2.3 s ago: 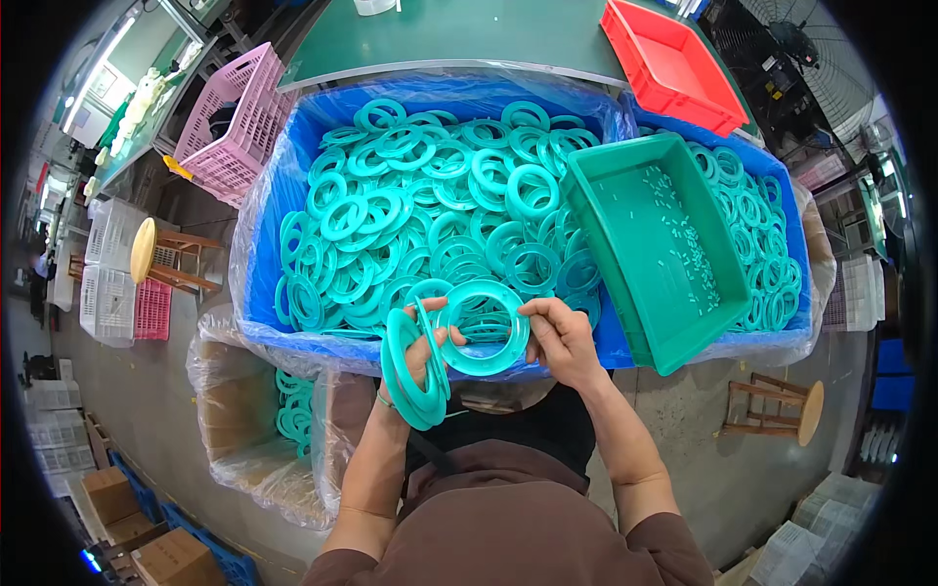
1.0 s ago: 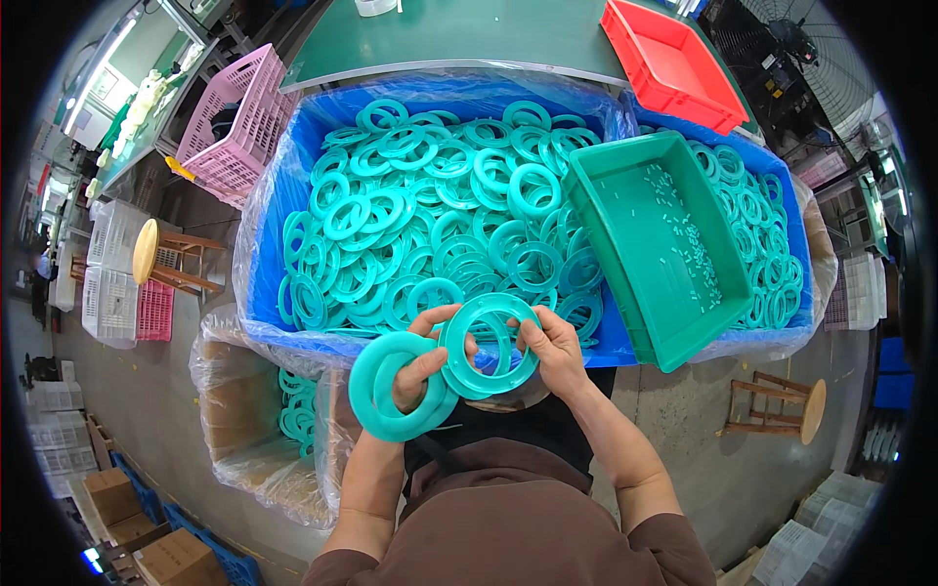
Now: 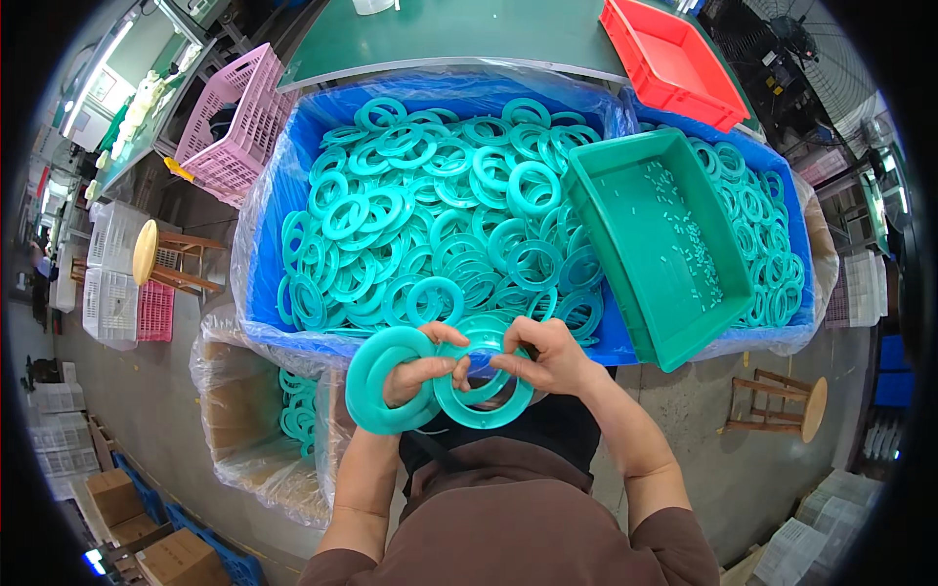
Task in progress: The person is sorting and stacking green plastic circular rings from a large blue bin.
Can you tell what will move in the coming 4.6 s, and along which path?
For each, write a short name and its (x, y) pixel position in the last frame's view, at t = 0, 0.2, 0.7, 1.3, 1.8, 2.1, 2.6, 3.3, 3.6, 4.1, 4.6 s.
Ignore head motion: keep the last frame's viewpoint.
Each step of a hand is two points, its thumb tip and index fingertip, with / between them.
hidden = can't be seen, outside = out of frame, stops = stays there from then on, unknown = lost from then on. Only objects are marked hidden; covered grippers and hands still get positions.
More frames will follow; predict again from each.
bunch of green plastic rings: (437, 377) (437, 379) (454, 343) (460, 344) (446, 335) (451, 345) (457, 345) (463, 349) (442, 344) (458, 331) (492, 329)
left hand: (454, 365)/(463, 343) (454, 376)/(465, 354) (469, 321)/(466, 299) (480, 336)/(481, 303) (441, 303)/(426, 267) (446, 317)/(442, 277) (448, 320)/(421, 286) (453, 329)/(417, 295) (439, 307)/(424, 276) (450, 291)/(444, 276) (462, 324)/(482, 320)
right hand: (501, 357)/(514, 347) (506, 349)/(515, 339) (550, 297)/(536, 292) (538, 295)/(529, 311) (519, 307)/(507, 317) (530, 307)/(523, 320) (516, 317)/(502, 324) (512, 320)/(516, 309) (541, 315)/(529, 309) (482, 383)/(486, 349) (533, 299)/(531, 322)

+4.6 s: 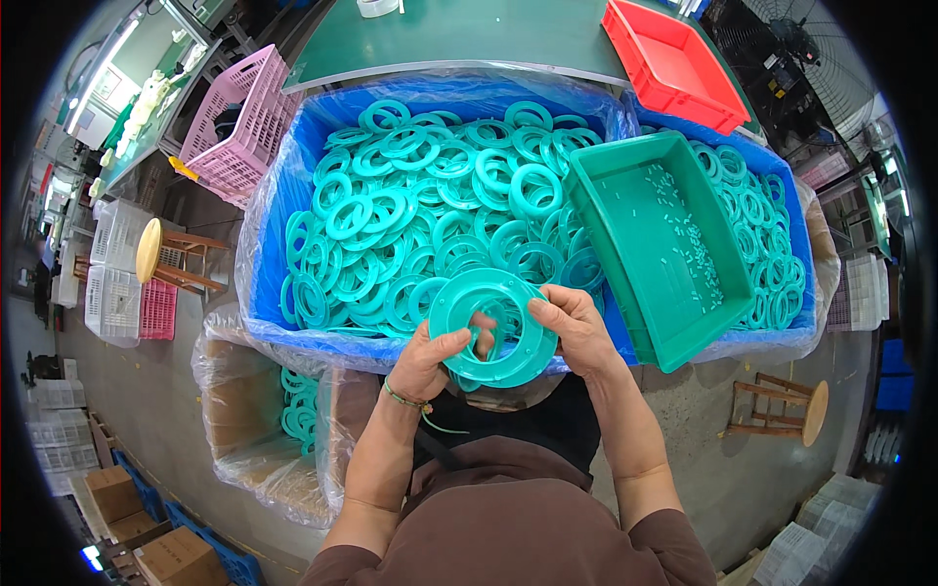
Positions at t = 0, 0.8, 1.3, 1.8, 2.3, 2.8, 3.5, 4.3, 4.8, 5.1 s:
bunch of green plastic rings: (492, 328) (479, 313) (473, 317) (470, 316) (476, 314) (489, 322) (474, 336) (256, 415) hidden hidden
left hand: (463, 323)/(483, 319) (453, 317)/(468, 322) (443, 317)/(455, 321) (459, 317)/(469, 321) (479, 333)/(478, 331) (459, 323)/(473, 315) (448, 336)/(462, 324) (254, 417)/(241, 412) (280, 427)/(257, 421) (273, 395)/(261, 384)
right hand: (533, 299)/(532, 321) (526, 296)/(521, 295) (533, 313)/(529, 302) (540, 294)/(529, 290) (520, 306)/(519, 311) (543, 304)/(529, 320) (516, 330)/(528, 322) (685, 272)/(695, 253) (513, 284)/(503, 251) (490, 272)/(460, 233)

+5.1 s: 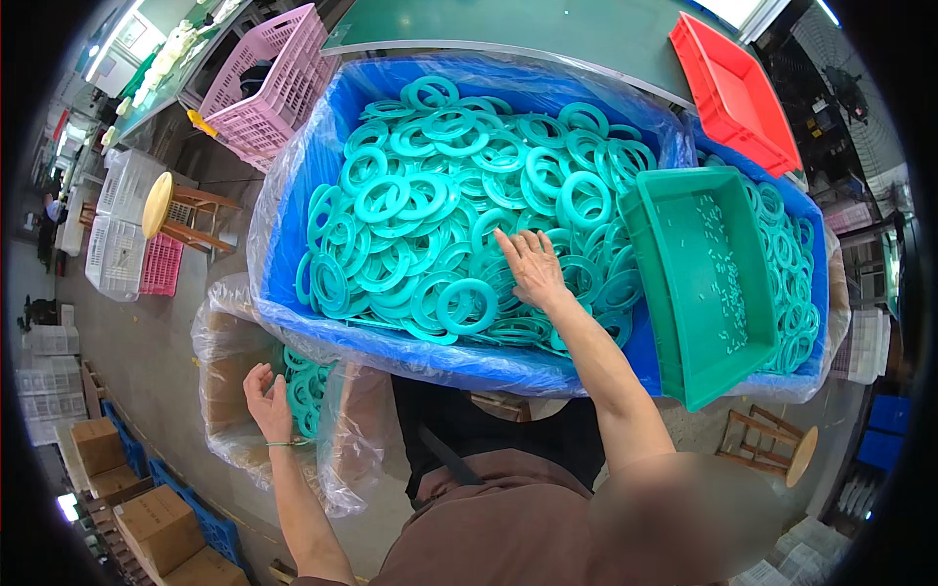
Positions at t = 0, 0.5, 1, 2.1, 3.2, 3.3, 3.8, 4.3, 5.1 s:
bunch of green plastic rings: hidden (520, 272) (537, 327) (527, 379) (512, 356) (508, 356) (511, 360) (512, 350) (503, 354)
left hand: (278, 379)/(265, 366) (356, 317)/(352, 304) (523, 335)/(521, 307) (491, 376)/(503, 354) (482, 358)/(482, 323) (478, 359)/(477, 322) (481, 360)/(479, 327) (481, 358)/(467, 318) (476, 367)/(455, 311)
right hand: (523, 275)/(499, 231) (535, 292)/(534, 271) (579, 337)/(558, 310) (590, 316)/(564, 329) (565, 339)/(579, 333) (562, 346)/(579, 344) (587, 351)/(578, 350) (570, 359)/(560, 347) (565, 368)/(553, 370)

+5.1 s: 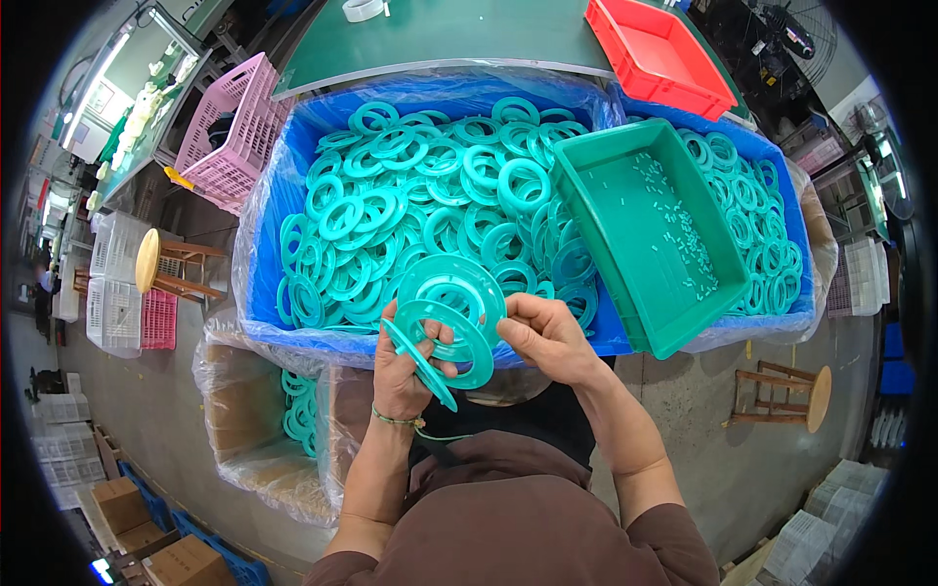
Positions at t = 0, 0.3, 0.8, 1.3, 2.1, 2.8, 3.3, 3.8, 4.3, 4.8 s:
bunch of green plastic rings: (446, 325) (462, 341) (461, 337) (457, 343) (467, 357) (458, 339) (464, 349) (456, 357) (256, 401) hidden
left hand: (428, 343)/(402, 296) (448, 359)/(435, 302) (444, 358)/(429, 296) (443, 355)/(433, 293) (448, 362)/(451, 301) (441, 346)/(431, 289) (447, 358)/(439, 298) (435, 370)/(429, 312) (257, 409)/(229, 392) (278, 390)/(252, 380)
right hand: (501, 325)/(493, 332) (502, 316)/(494, 321) (506, 315)/(516, 304) (534, 306)/(519, 309) (490, 357)/(494, 338) (492, 331)/(484, 338) (486, 356)/(491, 332) (511, 365)/(510, 355) (681, 268)/(685, 255) (569, 308)/(565, 296)

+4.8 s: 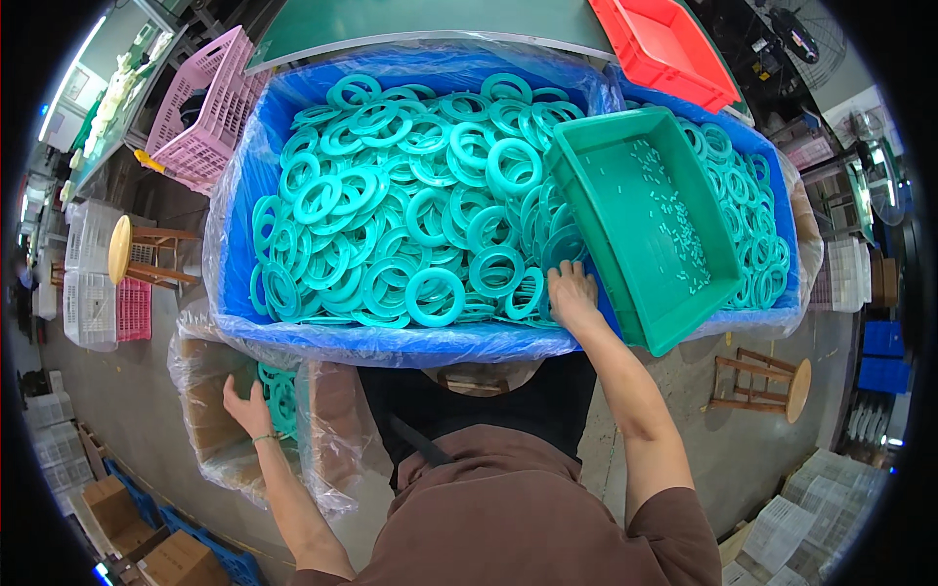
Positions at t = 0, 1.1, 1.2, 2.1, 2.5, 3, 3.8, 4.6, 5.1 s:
pair of green plastic rings: hidden (477, 292) (480, 288) (464, 322) (456, 314) (461, 346) (460, 330) (444, 358) (433, 350)
left hand: (255, 386)/(228, 376) (432, 307)/(448, 296) (430, 309)/(443, 299) (406, 310)/(446, 310) (426, 323)/(429, 295) (430, 341)/(440, 317) (444, 316)/(447, 313) (422, 325)/(434, 297) (432, 317)/(438, 316)
right hand: (556, 295)/(552, 283) (535, 274)/(528, 271) (540, 273)/(532, 270) (505, 323)/(494, 317) (497, 333)/(493, 326) (508, 335)/(491, 329) (533, 302)/(532, 287) (507, 315)/(515, 338) (502, 323)/(484, 321)

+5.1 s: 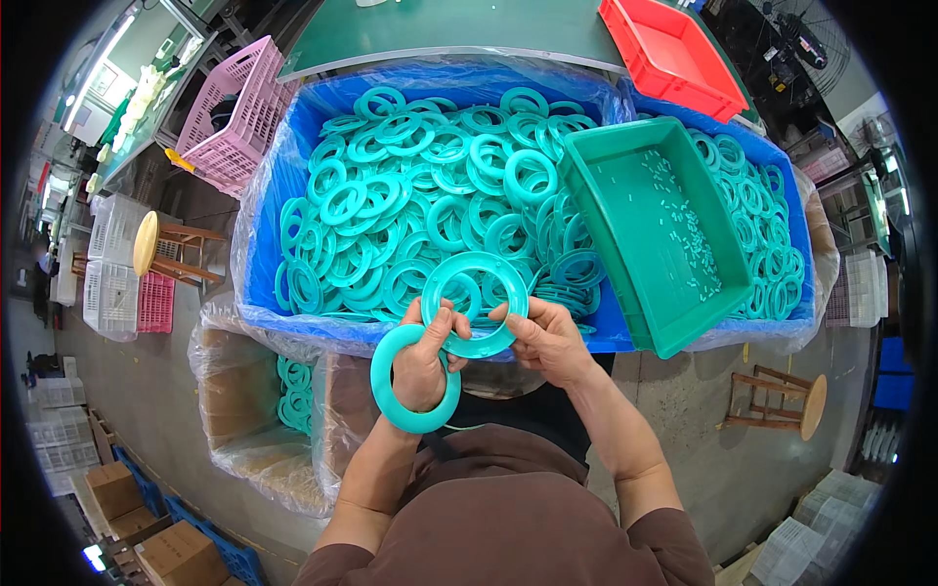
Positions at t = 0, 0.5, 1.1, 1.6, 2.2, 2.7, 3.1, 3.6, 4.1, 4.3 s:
pair of green plastic rings: (446, 341) (461, 353) (441, 353) (385, 350) (391, 328) (433, 346) (437, 363) (436, 368) (434, 370) (437, 385)
green plastic ring: hidden hidden (513, 282) (507, 283) (495, 295) (482, 301) (493, 376) (482, 367) (471, 383) (475, 397)
left hand: (445, 309)/(451, 309) (460, 332)/(461, 331) (439, 333)/(434, 331) (390, 324)/(388, 320) (387, 296)/(399, 295) (438, 309)/(442, 308) (474, 332)/(477, 335) (462, 341)/(463, 340) (462, 350)/(463, 348) (472, 383)/(466, 365)
right hand: (511, 317)/(495, 317) (492, 321)/(484, 321) (491, 348)/(467, 337) (529, 291)/(526, 288) (531, 277)/(521, 306) (518, 312)/(498, 324) (499, 330)/(496, 343) (511, 329)/(506, 354) (491, 371)/(501, 354) (493, 378)/(499, 363)

